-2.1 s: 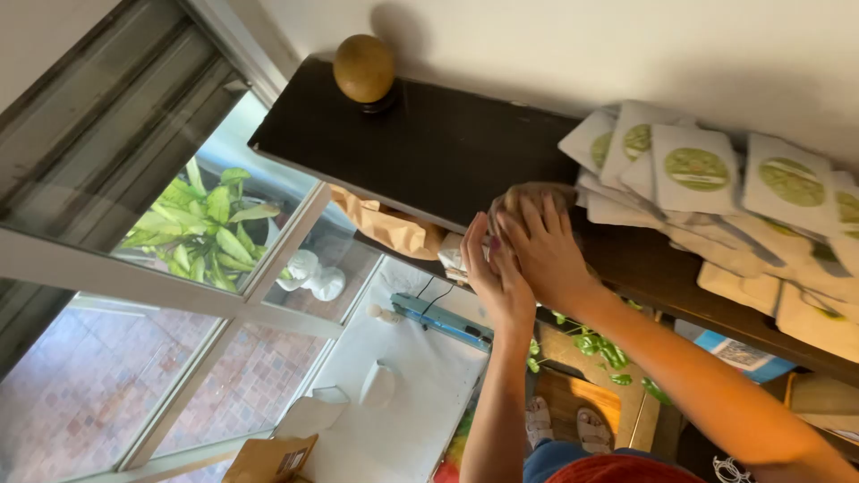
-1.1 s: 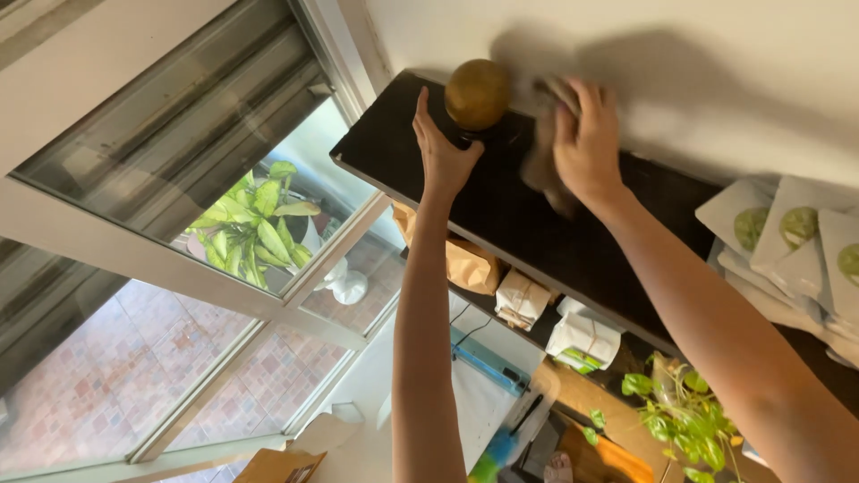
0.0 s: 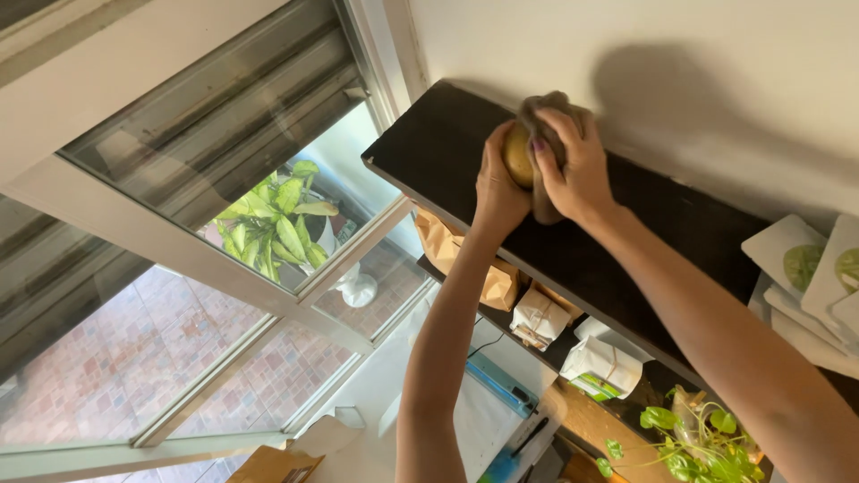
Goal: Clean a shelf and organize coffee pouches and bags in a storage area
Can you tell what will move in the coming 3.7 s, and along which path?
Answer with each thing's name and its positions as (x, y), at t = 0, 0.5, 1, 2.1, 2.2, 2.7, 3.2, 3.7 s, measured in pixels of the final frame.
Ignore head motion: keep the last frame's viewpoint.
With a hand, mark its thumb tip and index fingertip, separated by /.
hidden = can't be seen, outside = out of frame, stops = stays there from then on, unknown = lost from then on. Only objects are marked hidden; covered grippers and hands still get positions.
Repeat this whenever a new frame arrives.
brown cleaning cloth: (550, 141) (591, 178) (553, 142) (703, 271) (687, 265) (715, 256) (666, 247) (682, 328)
yellow stone egg ornament on a stand: (532, 154) (548, 174) (537, 178) (674, 279) (670, 288) (691, 265) (733, 259) (733, 259)
left hand: (552, 181)/(510, 120) (580, 203)/(498, 153) (564, 196)/(477, 160) (670, 315)/(629, 251) (673, 318)/(626, 256) (703, 290)/(643, 254) (603, 282)/(554, 217) (606, 256)/(609, 197)
right hand: (534, 134)/(535, 102) (543, 124)/(535, 137) (545, 188)/(539, 151) (729, 265)/(713, 246) (688, 275)/(676, 240) (705, 245)/(701, 214) (646, 284)/(632, 282) (645, 347)/(612, 327)

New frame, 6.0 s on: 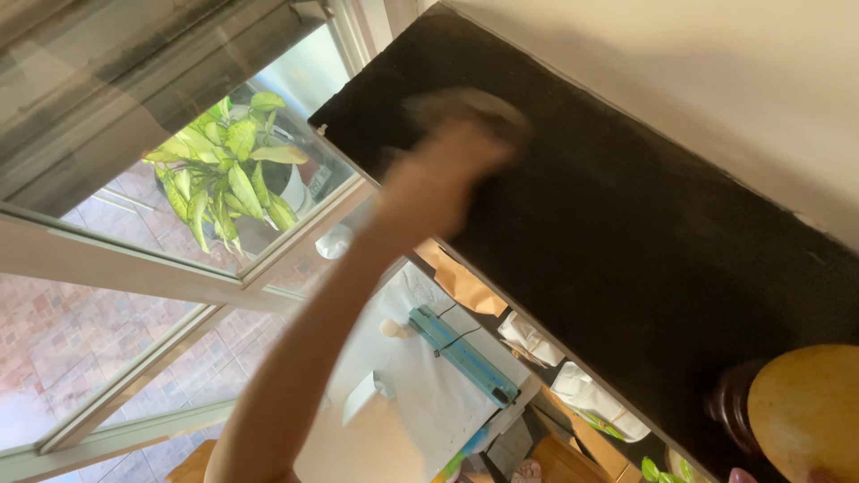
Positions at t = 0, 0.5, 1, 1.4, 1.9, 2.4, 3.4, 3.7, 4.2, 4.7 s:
brown cleaning cloth: (463, 121) (366, 80) (356, 49) (610, 284) (671, 424) (636, 365) outside outside outside outside
yellow stone egg ornament on a stand: hidden (829, 416) (836, 380) outside (854, 445) (724, 262) (568, 118) stops
left hand: (451, 181)/(502, 154) (429, 51)/(464, 29) (360, 100)/(403, 71) (572, 328)/(627, 323) (733, 482)/(686, 413) (676, 375)/(635, 369) outside outside outside outside

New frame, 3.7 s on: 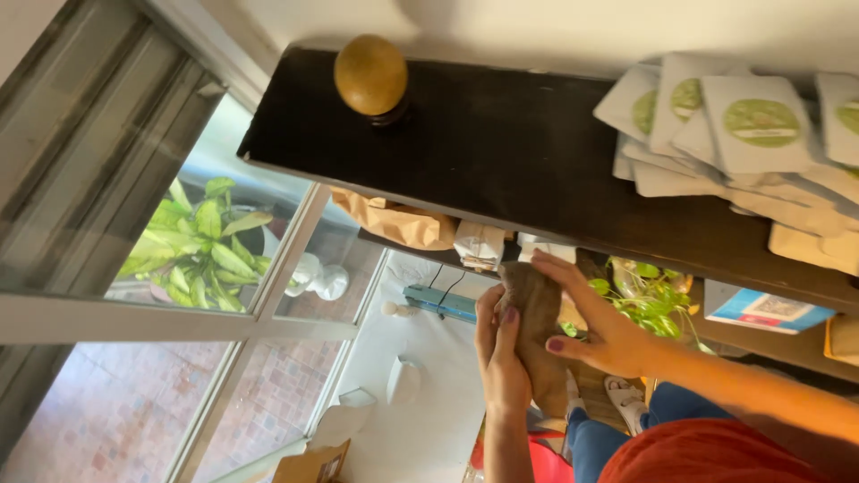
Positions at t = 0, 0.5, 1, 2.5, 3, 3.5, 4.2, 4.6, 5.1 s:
brown cleaning cloth: (537, 329) (719, 321) (812, 332) (762, 287) (755, 287) (745, 254) (623, 187) (512, 144) (420, 176)
white coffee pouch with green label: (634, 107) (634, 107) (635, 92) outside outside outside outside hidden hidden
white coffee pouch with green label: (685, 99) (685, 99) (685, 99) (636, 124) (498, 49) (502, 51) (502, 51) (502, 51) hidden
white coffee pouch with green label: (757, 123) (757, 123) (757, 123) (757, 123) (757, 123) (757, 123) (703, 140) (573, 113) (493, 72)
left hand: (507, 309)/(511, 290) (616, 164)/(587, 151) (583, 89)/(582, 104) (636, 137)/(606, 110) (499, 66)/(463, 41) (592, 135)/(532, 90) (681, 172)/(642, 161) (546, 147)/(524, 133) (475, 123)/(453, 115)
right hand: (540, 349)/(529, 267) (712, 313)/(744, 257) (809, 322)/(844, 277) (803, 261)/(798, 239) (791, 263)/(788, 239) (808, 230)/(756, 200) (700, 123)/(715, 43) (576, 135)/(622, 25) (500, 85)/(521, 18)

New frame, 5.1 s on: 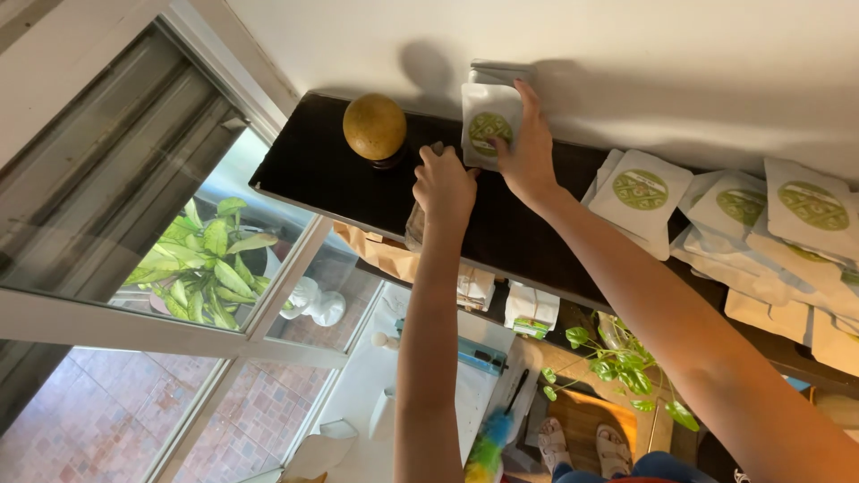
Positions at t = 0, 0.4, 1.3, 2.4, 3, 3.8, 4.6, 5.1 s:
brown cleaning cloth: (419, 215) (423, 225) (562, 247) (496, 215) (503, 225) (471, 260) (474, 284) (441, 257)
white coffee pouch with green label: (640, 192) (640, 192) (637, 201) (488, 131) (491, 135) hidden hidden hidden
white coffee pouch with green label: hidden hidden hidden (643, 210) (635, 222) (475, 145) (483, 142) hidden
white coffee pouch with green label: hidden hidden hidden (627, 185) (627, 185) (627, 185) (581, 221) (468, 149)
left hand: (473, 170)/(454, 161) (475, 172)/(458, 167) (582, 213)/(567, 192) (501, 169)/(467, 135) (507, 185)/(487, 181) (515, 211)/(492, 182) (571, 260)/(535, 222) (499, 202)/(472, 193)
right hand: (497, 140)/(517, 85) (566, 155)/(590, 103) (632, 217)/(648, 142) (507, 137)/(518, 117) (617, 219)/(639, 169) (479, 136)/(503, 109) (578, 220)/(588, 156) (474, 151)/(468, 116)

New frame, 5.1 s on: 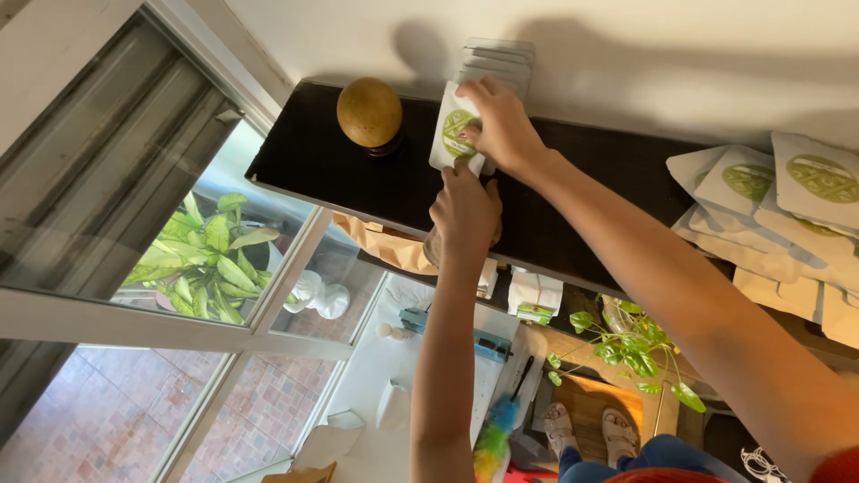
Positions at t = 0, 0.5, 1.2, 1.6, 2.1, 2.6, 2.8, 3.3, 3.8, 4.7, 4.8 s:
brown cleaning cloth: (436, 241) (495, 231) (631, 303) (404, 323) (488, 241) (490, 242) (489, 241) (485, 246) (587, 285) (482, 256) (481, 260)
white coffee pouch with green label: (821, 180) (813, 167) (692, 202) (515, 242) (445, 130) (456, 118) (456, 115) (462, 128) (462, 128) hidden hidden
white coffee pouch with green label: outside outside outside outside hidden hidden hidden outside (848, 190) (462, 150) (464, 149)
left hand: (494, 184)/(467, 175) (510, 183)/(482, 162) (641, 236)/(631, 234) (504, 252)/(473, 209) (476, 203)/(453, 177) (483, 194)/(462, 168) (484, 196)/(463, 168) (484, 204)/(461, 180) (616, 251)/(613, 221) (475, 217)/(456, 198) (476, 215)/(456, 198)
right hand: (467, 132)/(460, 95) (814, 127)/(841, 122) (702, 231)/(812, 172) (537, 244)/(532, 233) (466, 148)/(476, 130) (472, 145)/(501, 143) (474, 155)/(505, 143) outside outside (470, 173)/(502, 144) (480, 182)/(515, 148)

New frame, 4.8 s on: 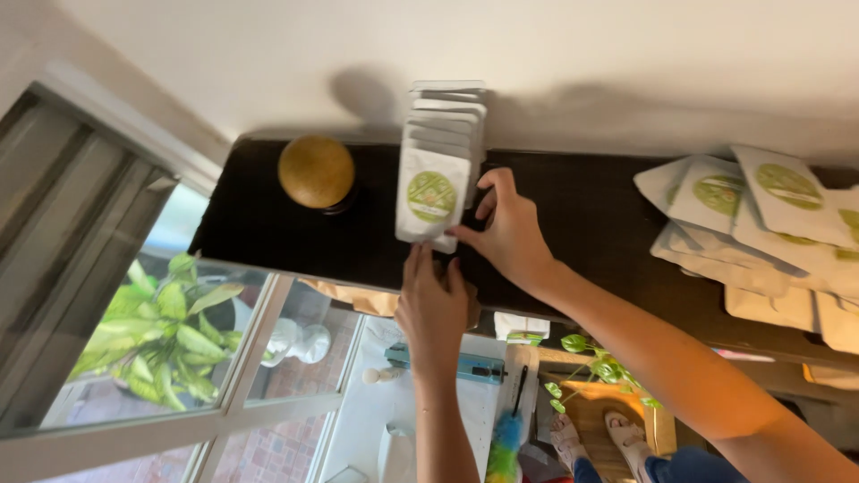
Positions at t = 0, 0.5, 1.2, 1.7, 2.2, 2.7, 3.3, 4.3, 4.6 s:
brown cleaning cloth: (467, 306) (452, 300) (550, 317) (478, 294) (508, 273) stops
white coffee pouch with green label: (431, 197) (428, 215) stops
white coffee pouch with green label: (788, 189) (788, 186) (805, 198) (836, 189) (682, 228) (675, 296) hidden hidden hidden
white coffee pouch with green label: (713, 195) (713, 195) (713, 195) (713, 195) (713, 195) (713, 195) (712, 200) (630, 324) (629, 316)
white coffee pouch with green label: hidden hidden hidden (761, 214) (797, 221) (763, 250) (651, 324) hidden hidden
white coffee pouch with green label: hidden hidden hidden hidden hidden (713, 165) (713, 165) (708, 208) (714, 252)
left hand: (455, 264)/(430, 247) (460, 266)/(429, 245) (608, 294)/(572, 270) (607, 218)/(582, 192) (694, 236)/(682, 220) (678, 296)/(669, 274) (641, 327)/(587, 285) (615, 330)/(560, 295) (606, 322)/(565, 308)
right hand: (454, 228)/(485, 188) (826, 163)/(828, 164) (781, 228)/(852, 153) (847, 200)/outside (814, 215)/(825, 190) (760, 292)/(807, 216) (749, 192)/(734, 161) (693, 262)/(698, 224) (767, 289)/(745, 313)

